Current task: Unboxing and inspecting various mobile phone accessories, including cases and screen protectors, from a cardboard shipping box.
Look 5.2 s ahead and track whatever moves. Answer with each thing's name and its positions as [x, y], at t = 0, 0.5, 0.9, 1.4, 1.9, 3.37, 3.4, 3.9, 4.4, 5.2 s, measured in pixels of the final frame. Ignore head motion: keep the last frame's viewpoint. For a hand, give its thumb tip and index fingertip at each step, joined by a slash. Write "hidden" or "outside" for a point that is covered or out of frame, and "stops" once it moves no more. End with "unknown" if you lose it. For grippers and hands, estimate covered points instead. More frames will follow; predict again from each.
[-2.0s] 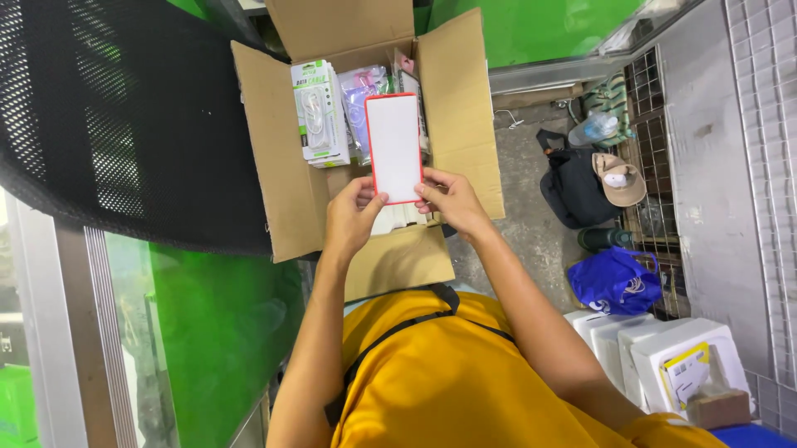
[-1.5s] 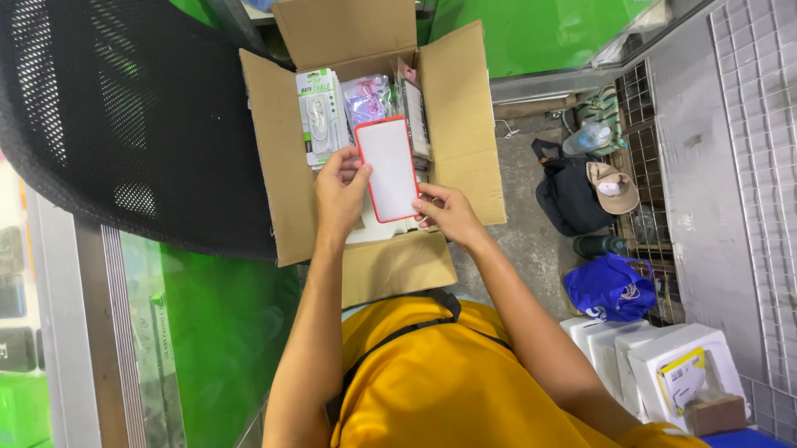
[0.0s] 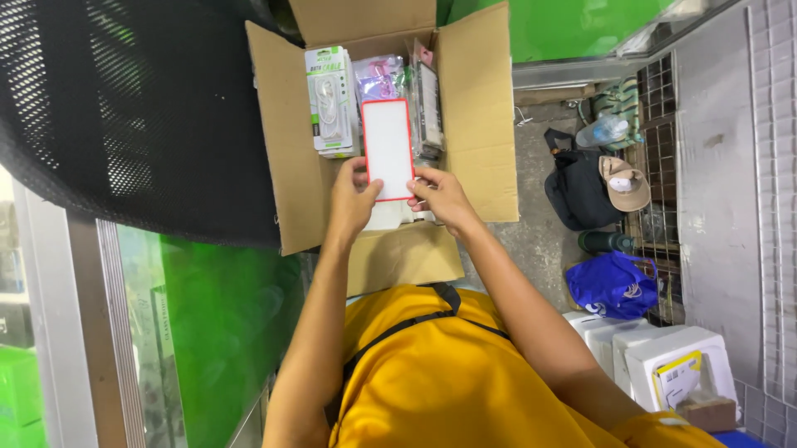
red-edged phone case with white insert: [387, 149] [363, 182] [360, 197] [358, 203] [363, 193] [385, 180] [386, 180] [399, 188] [388, 181] [407, 187]
clear plastic sleeve with pink tab: [380, 87] [380, 87] [380, 87] [364, 98] [365, 99] [387, 183] [388, 183] [388, 188] [385, 183] [402, 186]
left hand: [380, 181]/[367, 161] [356, 199]/[343, 185] [354, 204]/[340, 189] [351, 209]/[343, 201] [351, 203]/[356, 200] [400, 205]/[400, 197] [402, 206]/[402, 197] [403, 208]/[404, 204] [394, 205]/[395, 203] [405, 214]/[401, 208]
right hand: [409, 183]/[405, 175] [397, 172]/[394, 166] [382, 163]/[375, 135] [382, 154]/[370, 139] [377, 162]/[371, 149] [415, 224]/[423, 215] [417, 223]/[425, 216] [434, 217]/[438, 216] [433, 222]/[433, 227] [438, 217]/[431, 207]

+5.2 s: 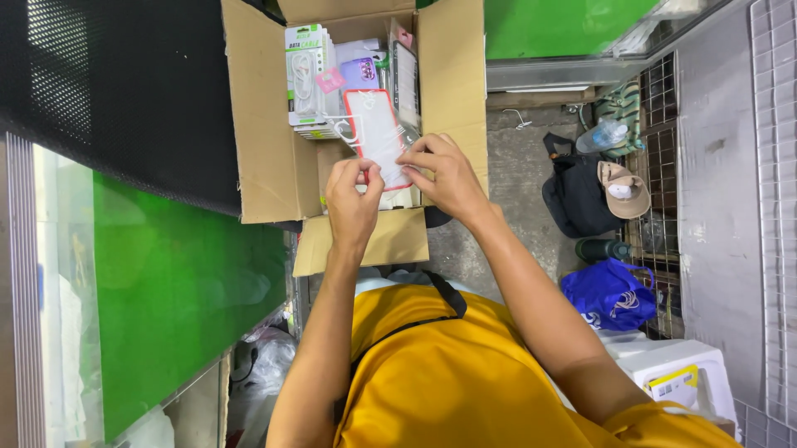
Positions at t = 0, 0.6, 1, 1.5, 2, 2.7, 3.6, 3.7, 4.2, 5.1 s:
red-edged phone case with white insert: [377, 139] [349, 132] [369, 136] [367, 147] [387, 142] [382, 169] [374, 177] [378, 181] [371, 161] [389, 157]
clear plastic sleeve with pink tab: [367, 131] [346, 129] [366, 131] [380, 146] hidden hidden [398, 165] [401, 168] [394, 170] [396, 164]
left hand: [375, 169]/[372, 163] [352, 155]/[351, 156] [365, 154]/[364, 154] [374, 156]/[363, 160] [368, 169]/[359, 136] [368, 176]/[365, 154] [365, 158]/[363, 144] [367, 164]/[366, 149] [355, 149]/[349, 134] [384, 136]/[368, 123]
right hand: [408, 173]/[401, 161] [408, 185]/[410, 177] [402, 190]/[402, 171] [412, 177]/[416, 169] [409, 170]/[415, 170] [410, 154]/[413, 158] [399, 170]/[403, 172] [404, 168]/[407, 170] [397, 157]/[401, 158] [399, 155]/[401, 157]

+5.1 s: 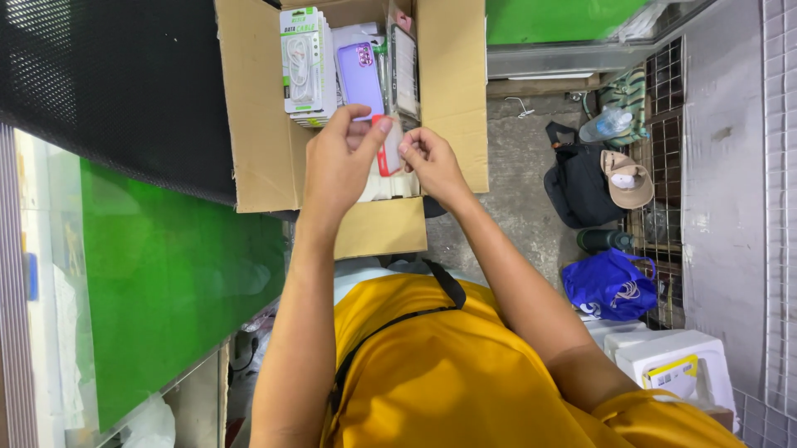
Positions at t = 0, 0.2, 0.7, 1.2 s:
left hand: [384, 125]/[368, 112] [378, 135]/[372, 113] [363, 136]/[356, 109] [354, 128]/[362, 98]
right hand: [400, 145]/[402, 147] [408, 145]/[406, 149] [405, 144]/[405, 148] [413, 125]/[413, 115]

